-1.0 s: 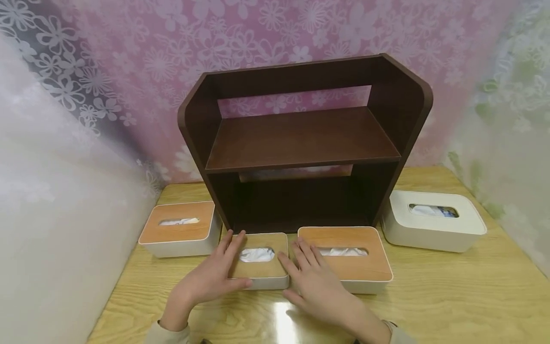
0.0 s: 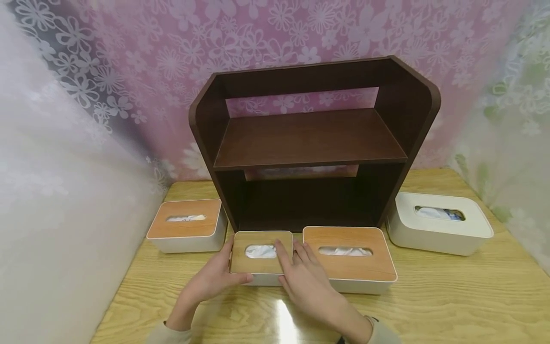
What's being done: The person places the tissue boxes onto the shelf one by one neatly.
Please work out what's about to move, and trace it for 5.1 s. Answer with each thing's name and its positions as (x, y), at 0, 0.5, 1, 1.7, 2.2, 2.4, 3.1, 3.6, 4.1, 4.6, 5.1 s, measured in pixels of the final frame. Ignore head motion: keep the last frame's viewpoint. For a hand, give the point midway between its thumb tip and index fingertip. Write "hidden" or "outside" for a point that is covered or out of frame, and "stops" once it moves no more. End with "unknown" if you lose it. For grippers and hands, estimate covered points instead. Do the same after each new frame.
small white tissue box with bamboo lid: (262, 257) (261, 246) (263, 234) (260, 225) (264, 223) (265, 222) (265, 220) (264, 219) (266, 213) (268, 208) (267, 203)
left hand: (250, 251) (251, 243) (252, 235) (249, 229) (253, 225) (250, 225) (249, 229) (247, 230) (249, 227) (252, 222) (255, 218)
right hand: (284, 259) (285, 248) (290, 235) (280, 226) (286, 220) (290, 216) (288, 217) (289, 230) (293, 221) (303, 206) (304, 204)

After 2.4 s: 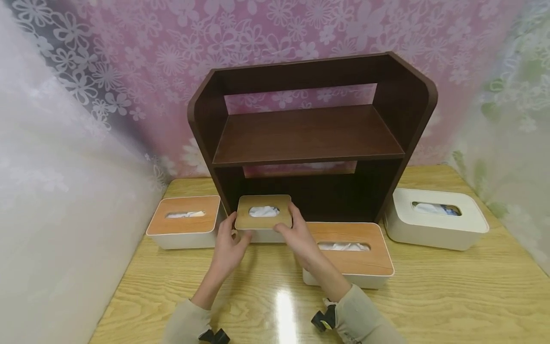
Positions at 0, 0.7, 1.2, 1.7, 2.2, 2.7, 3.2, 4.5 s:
small white tissue box with bamboo lid: (264, 218) (264, 216) (263, 215) (265, 209) (266, 204) (266, 199) stops
left hand: (249, 222) (248, 225) (246, 226) (248, 223) (251, 219) (254, 214) (254, 211) (266, 213)
right hand: (288, 212) (287, 213) (288, 226) (292, 217) (302, 202) (303, 200) (301, 199) (315, 203)

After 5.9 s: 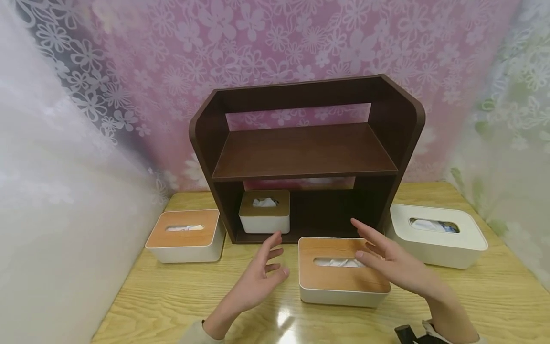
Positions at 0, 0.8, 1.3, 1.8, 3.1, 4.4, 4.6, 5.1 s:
large white tissue box with orange wood lid: (343, 270) (343, 270) (343, 269) (342, 268) (337, 251) (336, 246) (335, 245) (335, 239)
left hand: (291, 248) (302, 257) (309, 266) (310, 266) (307, 251) (306, 248) (306, 247) (306, 242)
right hand: (357, 236) (386, 258) (386, 264) (383, 263) (373, 248) (372, 245) (371, 244) (371, 240)

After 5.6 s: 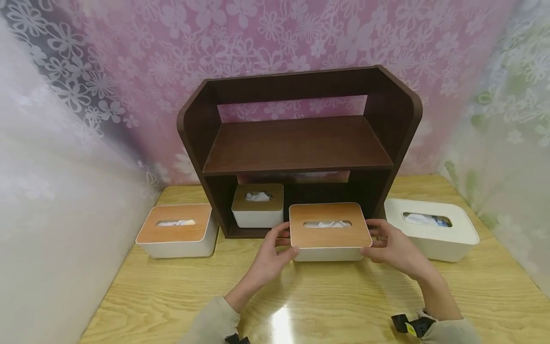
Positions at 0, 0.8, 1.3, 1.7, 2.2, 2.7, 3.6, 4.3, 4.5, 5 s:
large white tissue box with orange wood lid: (329, 231) (328, 227) (327, 225) (326, 223) (327, 221) (327, 219) (325, 211) (325, 207) stops
left hand: (300, 234) (299, 233) (298, 236) (297, 235) (299, 234) (299, 234) (300, 231) (301, 225) stops
right hand: (367, 234) (367, 233) (366, 232) (367, 229) (369, 224) (369, 223) (368, 220) (366, 218) stops

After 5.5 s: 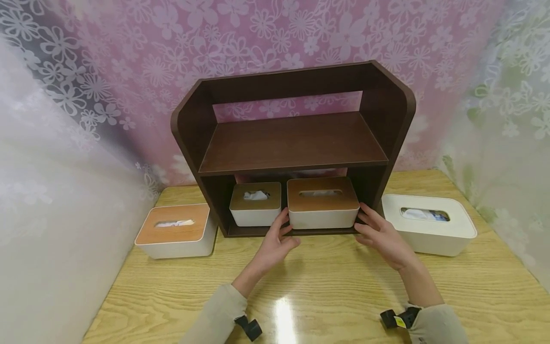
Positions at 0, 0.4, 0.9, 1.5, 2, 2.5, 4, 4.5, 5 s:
left hand: (298, 221) (296, 223) (283, 230) (255, 241) (208, 240) (155, 239) (149, 236) (154, 237) (153, 244)
right hand: (364, 213) (364, 215) (343, 225) (296, 236) (264, 240) (236, 250) (212, 233) (209, 241) (208, 246)

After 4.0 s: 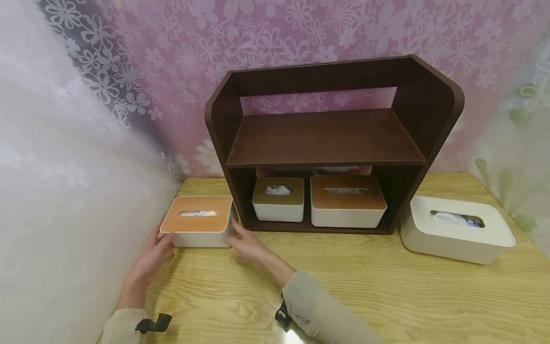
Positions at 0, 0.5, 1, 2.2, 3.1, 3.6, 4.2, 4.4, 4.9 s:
white tissue box with orange wood lid and yellowish tissue pack: (198, 221) (199, 222) (197, 227) (190, 230) (195, 232) (197, 230) (215, 220) (221, 216) (243, 200)
left hand: (174, 225) (178, 226) (178, 233) (160, 240) (159, 245) (158, 244) (176, 233) (183, 229) (197, 217)
right hand: (235, 226) (233, 234) (232, 239) (231, 230) (239, 237) (244, 242) (268, 238) (275, 235) (301, 223)

